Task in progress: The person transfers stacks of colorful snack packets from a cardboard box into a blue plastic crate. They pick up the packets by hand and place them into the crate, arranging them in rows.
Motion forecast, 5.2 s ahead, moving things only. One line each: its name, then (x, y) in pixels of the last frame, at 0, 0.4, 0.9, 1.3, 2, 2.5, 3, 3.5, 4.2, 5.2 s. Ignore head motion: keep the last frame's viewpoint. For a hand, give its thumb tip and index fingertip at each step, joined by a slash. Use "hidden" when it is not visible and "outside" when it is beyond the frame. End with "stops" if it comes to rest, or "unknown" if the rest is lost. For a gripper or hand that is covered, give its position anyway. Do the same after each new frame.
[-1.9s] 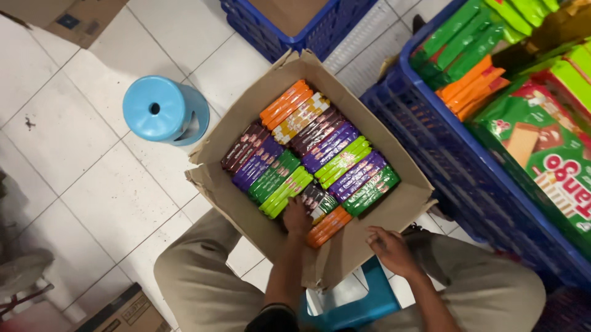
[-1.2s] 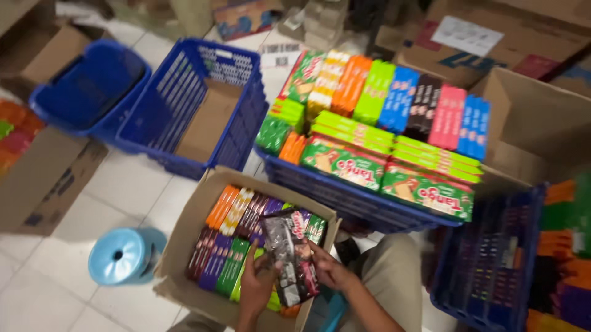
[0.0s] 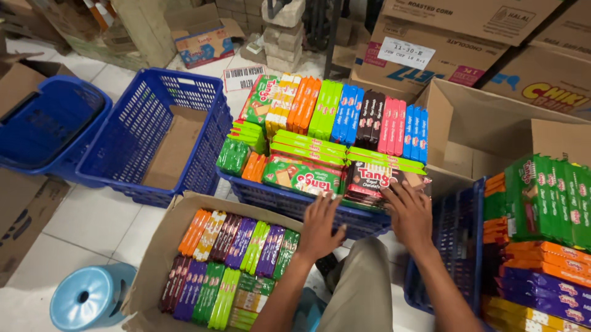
lime green Tango wafer stack: (224, 298) (224, 298) (226, 295) (227, 289) (261, 267) (288, 169) (302, 161) (301, 166) stops
dark green Tango wafer stack: (208, 293) (208, 293) (208, 293) (208, 293) (208, 293) (208, 293) (208, 293) (208, 293) (208, 293) (213, 283)
left hand: (344, 230)/(341, 199) (264, 296)/(251, 289) (239, 308)/(216, 294) (234, 304)/(216, 291) (237, 295)/(218, 273) (229, 311)/(226, 302) (237, 314)/(233, 309) (240, 309)/(235, 306) (245, 319)/(238, 313) (222, 299)/(203, 291)
right hand: (386, 207)/(382, 192) (320, 263)/(316, 251) (294, 285)/(292, 276) (299, 282)/(294, 276) (281, 269)/(267, 258) (287, 204)/(277, 170) (304, 181)/(288, 161) (348, 204)/(358, 177) (317, 200)/(323, 184) (300, 274)/(301, 269)

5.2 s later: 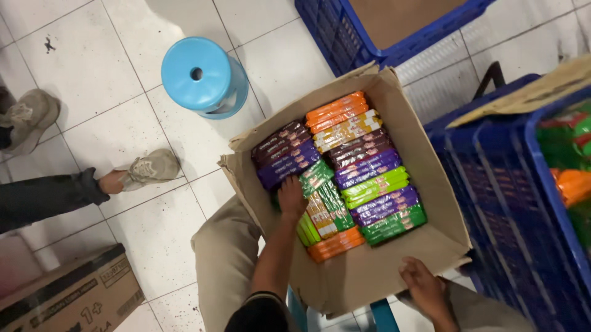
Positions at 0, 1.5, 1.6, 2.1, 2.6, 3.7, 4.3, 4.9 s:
dark green Tango wafer stack: (309, 179) outside outside outside outside hidden hidden outside
purple Tango wafer stack: (288, 164) (288, 164) (288, 164) (288, 164) (288, 164) (299, 169) (306, 174) outside
left hand: (306, 202)/(298, 180) outside outside outside outside (311, 190)/(295, 164) (312, 195)/(301, 170) outside
right hand: (404, 272)/(404, 263) outside outside outside outside (402, 297)/(402, 278) (399, 290)/(398, 272) (455, 315)/(425, 276)

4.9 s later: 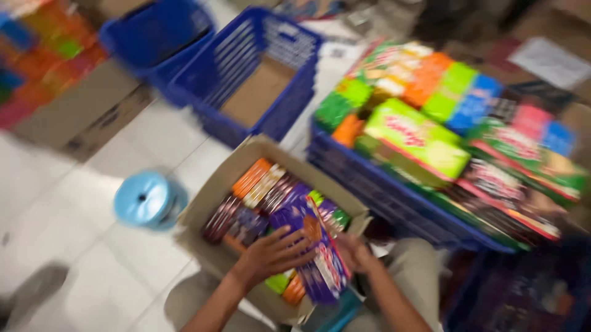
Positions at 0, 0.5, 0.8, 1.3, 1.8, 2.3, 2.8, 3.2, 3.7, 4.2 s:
purple Tango wafer stack: (311, 249) (438, 123) (417, 87) (412, 118) (409, 114) stops
maroon chocolate Tango wafer stack: (222, 219) (222, 219) (222, 219) (222, 219) (222, 219) (222, 219) (222, 219) (224, 222) (314, 248) (554, 125)
left hand: (295, 257)/(316, 255) (370, 196)/(369, 170) (411, 178)/(405, 154) (408, 181)/(402, 156) (346, 210)/(341, 191) (253, 243)/(237, 235) (233, 230)/(217, 212) (237, 228)/(222, 227) (281, 245)/(257, 221) (400, 239)/(402, 213)
right hand: (344, 241)/(324, 234) (435, 140)/(449, 112) (408, 89)/(411, 64) (406, 119)/(404, 107) (385, 187)/(386, 178) (333, 283)/(325, 256) (332, 263)/(329, 260) (332, 287)/(326, 258) (330, 246)/(317, 242) (570, 135)/(583, 104)

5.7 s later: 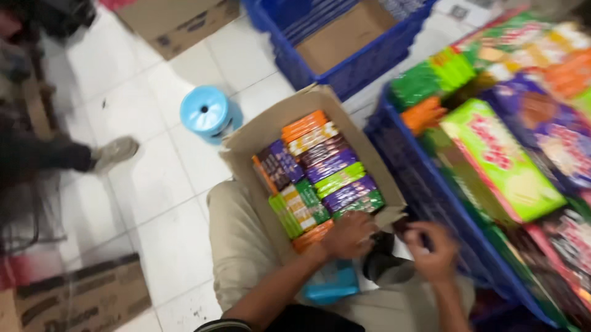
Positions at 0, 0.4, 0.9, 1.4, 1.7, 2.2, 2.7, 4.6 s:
lime green Tango wafer stack: (284, 217) (284, 217) (284, 217) (284, 217) (284, 217) (295, 219) (283, 203) outside
left hand: (378, 247)/(387, 232) (304, 200)/(299, 185) (285, 167)/(262, 166) (284, 166)/(281, 168) (295, 180)/(284, 179) (297, 206)/(288, 198) (294, 210)/(282, 201) (353, 224)/(354, 207)
right hand: (419, 241)/(419, 233) (366, 236)/(366, 226) (374, 238)/(370, 229) (375, 241)/(370, 234) (372, 239)/(368, 230) (370, 238)/(366, 230) (367, 232)/(363, 225) outside

